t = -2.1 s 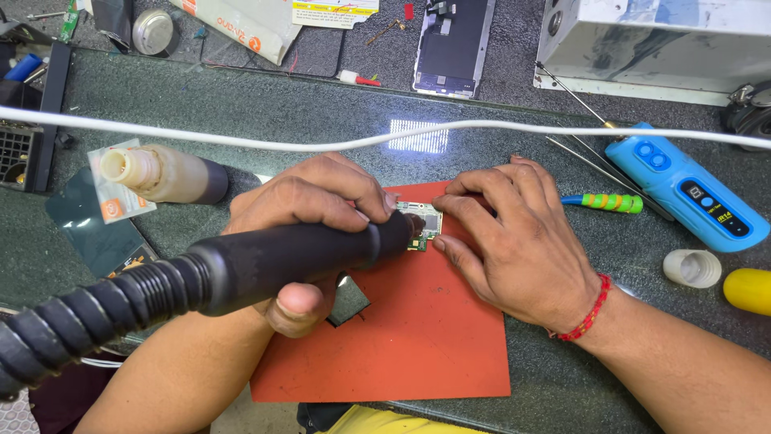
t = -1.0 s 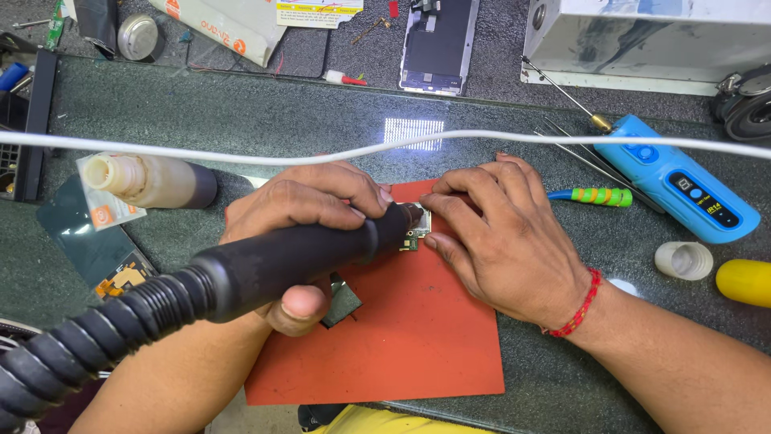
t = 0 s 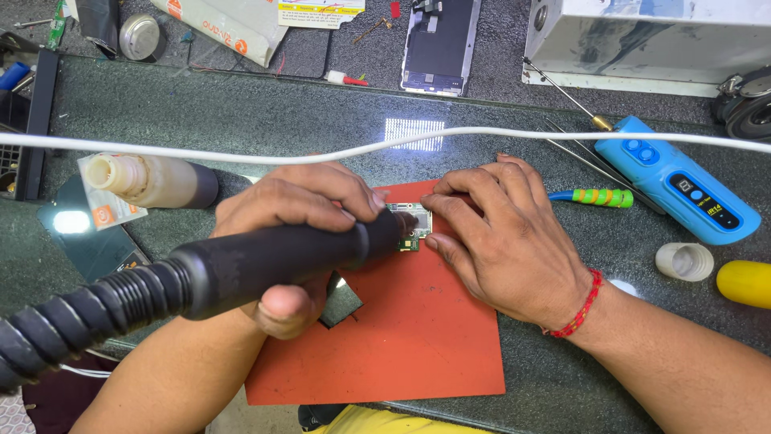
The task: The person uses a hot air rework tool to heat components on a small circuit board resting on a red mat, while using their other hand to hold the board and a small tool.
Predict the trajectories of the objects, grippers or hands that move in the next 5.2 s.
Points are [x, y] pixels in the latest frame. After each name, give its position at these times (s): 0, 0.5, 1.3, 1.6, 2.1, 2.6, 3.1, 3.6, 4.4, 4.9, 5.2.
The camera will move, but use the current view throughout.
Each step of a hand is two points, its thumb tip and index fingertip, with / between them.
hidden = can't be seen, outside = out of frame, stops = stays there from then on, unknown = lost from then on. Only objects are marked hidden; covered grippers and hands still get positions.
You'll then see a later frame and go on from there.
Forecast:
black hot air rework gun with ribbed hose: [289, 258] [280, 235] [284, 220] [328, 173] [332, 188] [304, 140] [319, 144] [278, 145] [302, 167] [284, 180] [302, 162]
small phone circuit board: [412, 224] [410, 224] [382, 251] [343, 292] [368, 265] [387, 245] [398, 243] [384, 244] [396, 238] stops
left hand: [283, 306]/[342, 221] [260, 285]/[334, 203] [283, 227]/[353, 214] [345, 186]/[393, 196] [363, 221]/[384, 210] [334, 173]/[363, 201] [340, 175]/[370, 194] [293, 156]/[351, 178] [323, 187]/[362, 185] [314, 195]/[351, 191] [325, 180]/[361, 175]
right hand: [428, 245]/[429, 205] [428, 244]/[429, 204] [406, 259]/[415, 196] [376, 288]/[397, 188] [410, 237]/[400, 218] [389, 278]/[408, 236] [396, 264]/[405, 218] [393, 271]/[397, 217] [397, 264]/[411, 214] [401, 265]/[409, 204] [405, 267]/[413, 209]

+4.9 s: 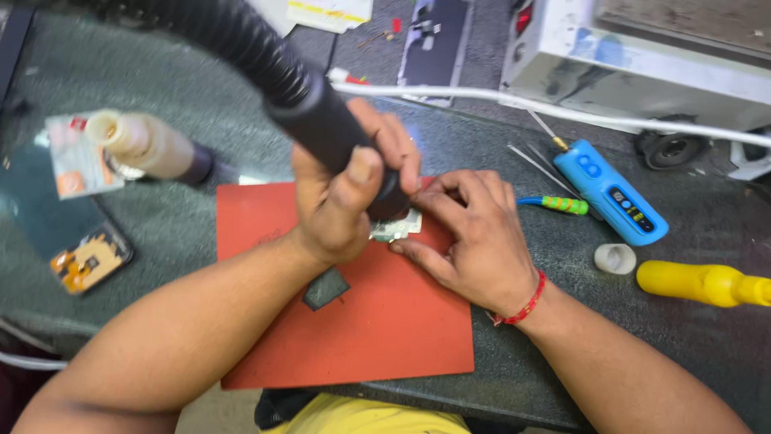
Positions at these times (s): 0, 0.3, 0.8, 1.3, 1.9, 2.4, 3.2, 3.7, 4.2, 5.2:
black hot air rework gun with ribbed hose: [337, 145] [352, 132] [354, 143] [356, 142] [362, 147] [361, 143] [359, 150] [372, 162] stops
left hand: [372, 157]/[387, 166] [379, 147]/[394, 155] [387, 153]/[399, 159] [390, 155]/[402, 163] [395, 166]/[404, 166] [397, 163]/[403, 159] [397, 171]/[402, 169] [409, 185]/[415, 174] stops

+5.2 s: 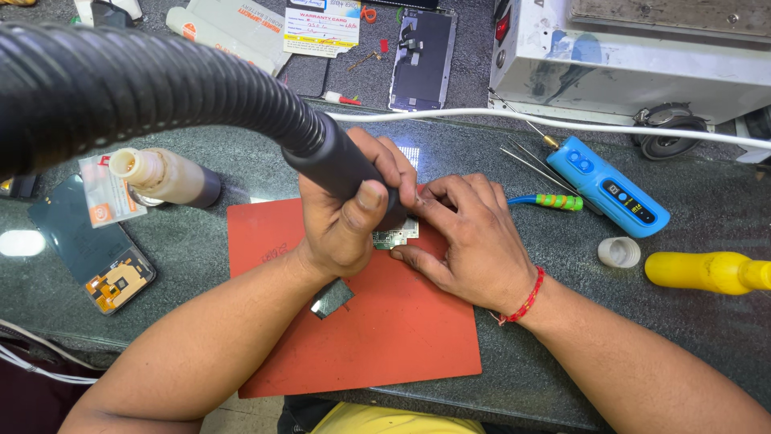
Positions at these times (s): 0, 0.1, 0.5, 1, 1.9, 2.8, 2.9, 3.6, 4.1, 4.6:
black hot air rework gun with ribbed hose: [343, 171] [338, 164] [345, 170] [344, 168] [341, 167] [337, 166] [335, 165] stops
left hand: [376, 190]/[389, 180] [373, 183]/[385, 172] [378, 192]/[392, 178] [378, 190]/[388, 175] [375, 188]/[387, 175] [367, 182]/[385, 175] [369, 182]/[383, 173] stops

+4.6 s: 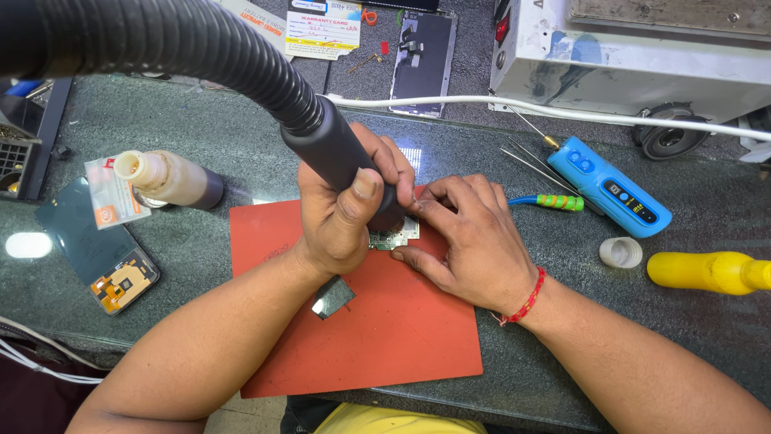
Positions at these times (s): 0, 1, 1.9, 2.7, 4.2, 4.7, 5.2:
left hand: [374, 178]/[388, 177] [374, 186]/[388, 180] [376, 184]/[390, 178] [372, 182]/[384, 175] [375, 183]/[387, 173] [364, 189]/[381, 176] [366, 197]/[385, 194]

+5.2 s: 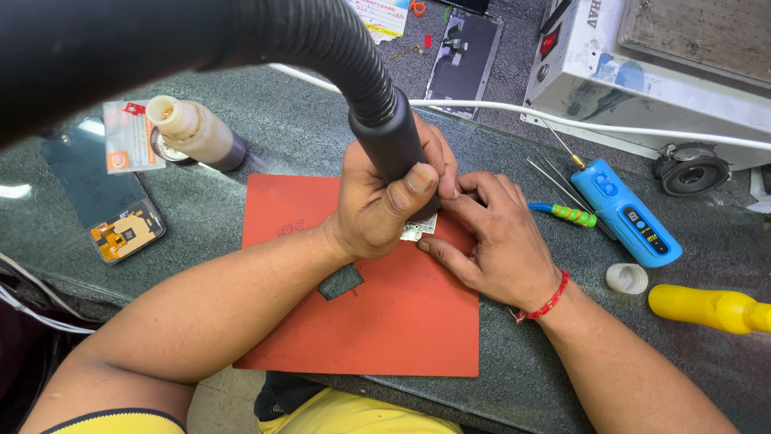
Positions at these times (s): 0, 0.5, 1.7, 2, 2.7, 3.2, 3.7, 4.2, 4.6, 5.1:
left hand: [426, 177]/[433, 179] [421, 169]/[425, 193] [422, 177]/[428, 184] [422, 174]/[428, 185] [420, 170]/[422, 182] [413, 165]/[421, 175] [416, 168]/[423, 183] [417, 176]/[425, 176] [417, 178]/[426, 177] [419, 189]/[430, 183]

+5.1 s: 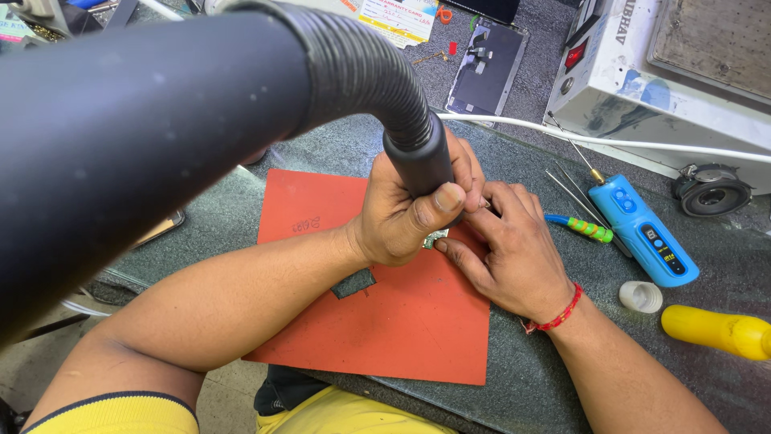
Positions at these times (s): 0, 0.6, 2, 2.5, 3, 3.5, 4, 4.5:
black hot air rework gun with ribbed hose: [424, 166] [432, 174] [424, 159] [427, 157] [423, 153] [420, 150] [425, 155] [430, 165]
left hand: [456, 196]/[463, 191] [464, 204]/[461, 203] [452, 186]/[459, 186] [458, 180]/[462, 184] [453, 177]/[457, 179] [449, 175]/[459, 178] [448, 179]/[458, 181] [456, 193]/[457, 196]

